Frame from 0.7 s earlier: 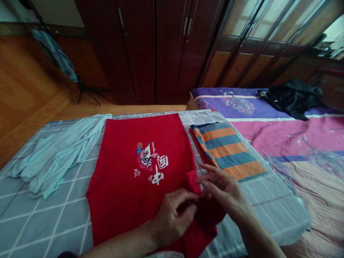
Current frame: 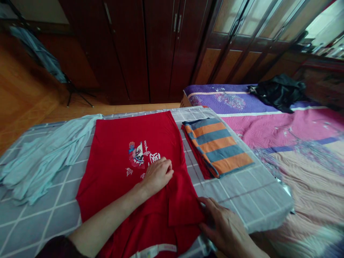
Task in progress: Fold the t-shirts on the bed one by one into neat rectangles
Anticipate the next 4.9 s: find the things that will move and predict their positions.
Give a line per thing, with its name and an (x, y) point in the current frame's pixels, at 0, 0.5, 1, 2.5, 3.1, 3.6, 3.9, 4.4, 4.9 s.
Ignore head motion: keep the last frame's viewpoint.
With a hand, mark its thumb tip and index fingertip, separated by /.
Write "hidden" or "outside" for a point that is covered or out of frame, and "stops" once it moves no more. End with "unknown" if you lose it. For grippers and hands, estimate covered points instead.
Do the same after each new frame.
red printed t-shirt: (140, 176) (138, 173) (139, 172) stops
left hand: (171, 169)/(170, 171) (185, 169)/(182, 165) (190, 163)/(197, 158) (185, 168)/(181, 162) (169, 181)/(170, 164) (164, 181)/(175, 166) (175, 179)/(182, 168) (195, 187)/(196, 162) outside/(201, 222)
right hand: (206, 222)/(197, 201) (201, 221)/(202, 226) (200, 222)/(200, 226) (202, 228)/(193, 211) (201, 230)/(191, 216) (200, 231)/(193, 229) (200, 229)/(194, 230) (184, 227)/(177, 225) (187, 204)/(178, 184)

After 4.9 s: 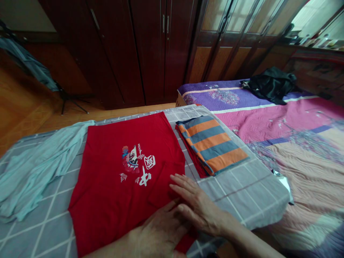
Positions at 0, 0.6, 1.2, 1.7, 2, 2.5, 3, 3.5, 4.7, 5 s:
red printed t-shirt: (132, 175) (131, 176) (133, 177) (135, 178) (133, 178) (130, 181) (124, 181) (123, 171) (133, 144) (128, 143)
left hand: outside/(198, 222) (186, 253)/(195, 218) (184, 245)/(193, 217) (182, 241)/(192, 217) (183, 241)/(193, 217) (156, 257)/(164, 212) (141, 253)/(145, 200) (133, 220)/(142, 196) (107, 181)/(90, 162) (106, 180)/(86, 161)
right hand: (181, 206)/(171, 186) (161, 176)/(161, 155) (151, 163)/(153, 145) (148, 157)/(150, 142) (147, 171)/(147, 153) (135, 165)/(137, 147) (75, 217)/(79, 181) (73, 182)/(80, 158) (84, 132)/(90, 120) (80, 160)/(70, 135)

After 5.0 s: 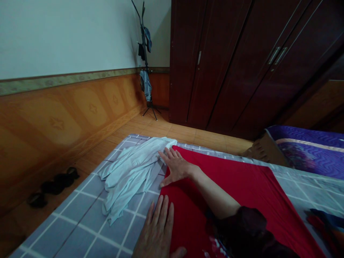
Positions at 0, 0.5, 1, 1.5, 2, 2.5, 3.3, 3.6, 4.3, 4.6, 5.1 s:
red printed t-shirt: (226, 208) (224, 208) (225, 213) (230, 254) (228, 255) (217, 228) (221, 239) (217, 231) (216, 233) (218, 234) (213, 230)
left hand: (183, 246)/(176, 206) (184, 248)/(176, 205) (182, 248)/(175, 205) (184, 251)/(181, 214) unknown
right hand: (161, 186)/(160, 151) (160, 153)/(166, 139) (171, 137)/(178, 132) (192, 223)/(191, 190) (266, 248)/(263, 213) (250, 184)/(257, 171) outside/(260, 223) (252, 200)/(256, 181) (248, 168)/(259, 160) (239, 205)/(241, 183) (246, 163)/(255, 157)

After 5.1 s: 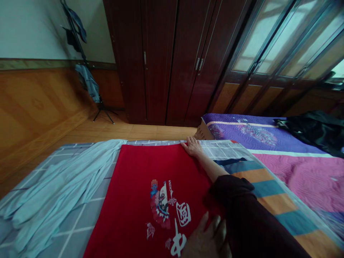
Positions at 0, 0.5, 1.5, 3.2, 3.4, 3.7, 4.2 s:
red printed t-shirt: (160, 203) (165, 233) (170, 256) outside outside (173, 257) (166, 209)
left hand: (231, 256)/(232, 237) outside/(232, 230) outside unknown
right hand: (182, 143)/(188, 137) outside/(219, 229) outside unknown

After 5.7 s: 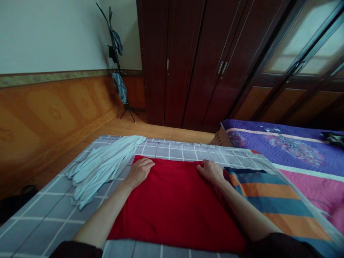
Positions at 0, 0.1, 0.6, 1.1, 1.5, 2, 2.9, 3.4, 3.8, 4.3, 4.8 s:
red printed t-shirt: (175, 199) (174, 199) (169, 200) (171, 201) (173, 201) (174, 205) (176, 207) (176, 209) (171, 207) stops
left hand: (151, 166)/(156, 164) (151, 166)/(156, 164) (166, 219)/(171, 199) (112, 228)/(113, 208) (116, 228)/(118, 209) (100, 238)/(101, 232) (95, 249)/(98, 256) (142, 220)/(148, 211) (160, 210)/(161, 188) stops
right hand: (200, 165)/(203, 169) (201, 166)/(203, 167) (220, 219)/(219, 203) (245, 250)/(235, 228) (245, 250)/(236, 232) outside/(245, 248) (211, 253)/outside (175, 242)/(169, 230) (194, 228)/(202, 202) (179, 208)/(183, 186) (166, 201)/(172, 180)

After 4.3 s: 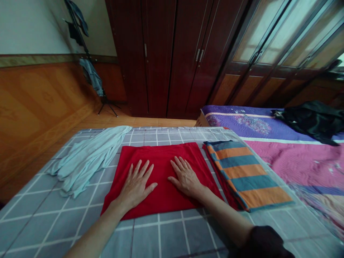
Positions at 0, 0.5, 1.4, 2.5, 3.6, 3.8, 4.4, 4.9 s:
red printed t-shirt: (161, 179) (162, 179) (167, 177) (172, 176) stops
left hand: (154, 183)/(154, 165) (154, 183)/(153, 166) (155, 181)/(155, 164) (148, 170)/(148, 156) (106, 208)/(103, 209) (99, 215)/(99, 214) (124, 206)/(123, 185) (138, 192)/(134, 173)
right hand: (170, 178)/(172, 161) (158, 175)/(162, 157) (157, 178)/(159, 162) (157, 178)/(159, 162) (151, 193)/(151, 171) (150, 198)/(150, 175) (151, 197)/(149, 175) unknown

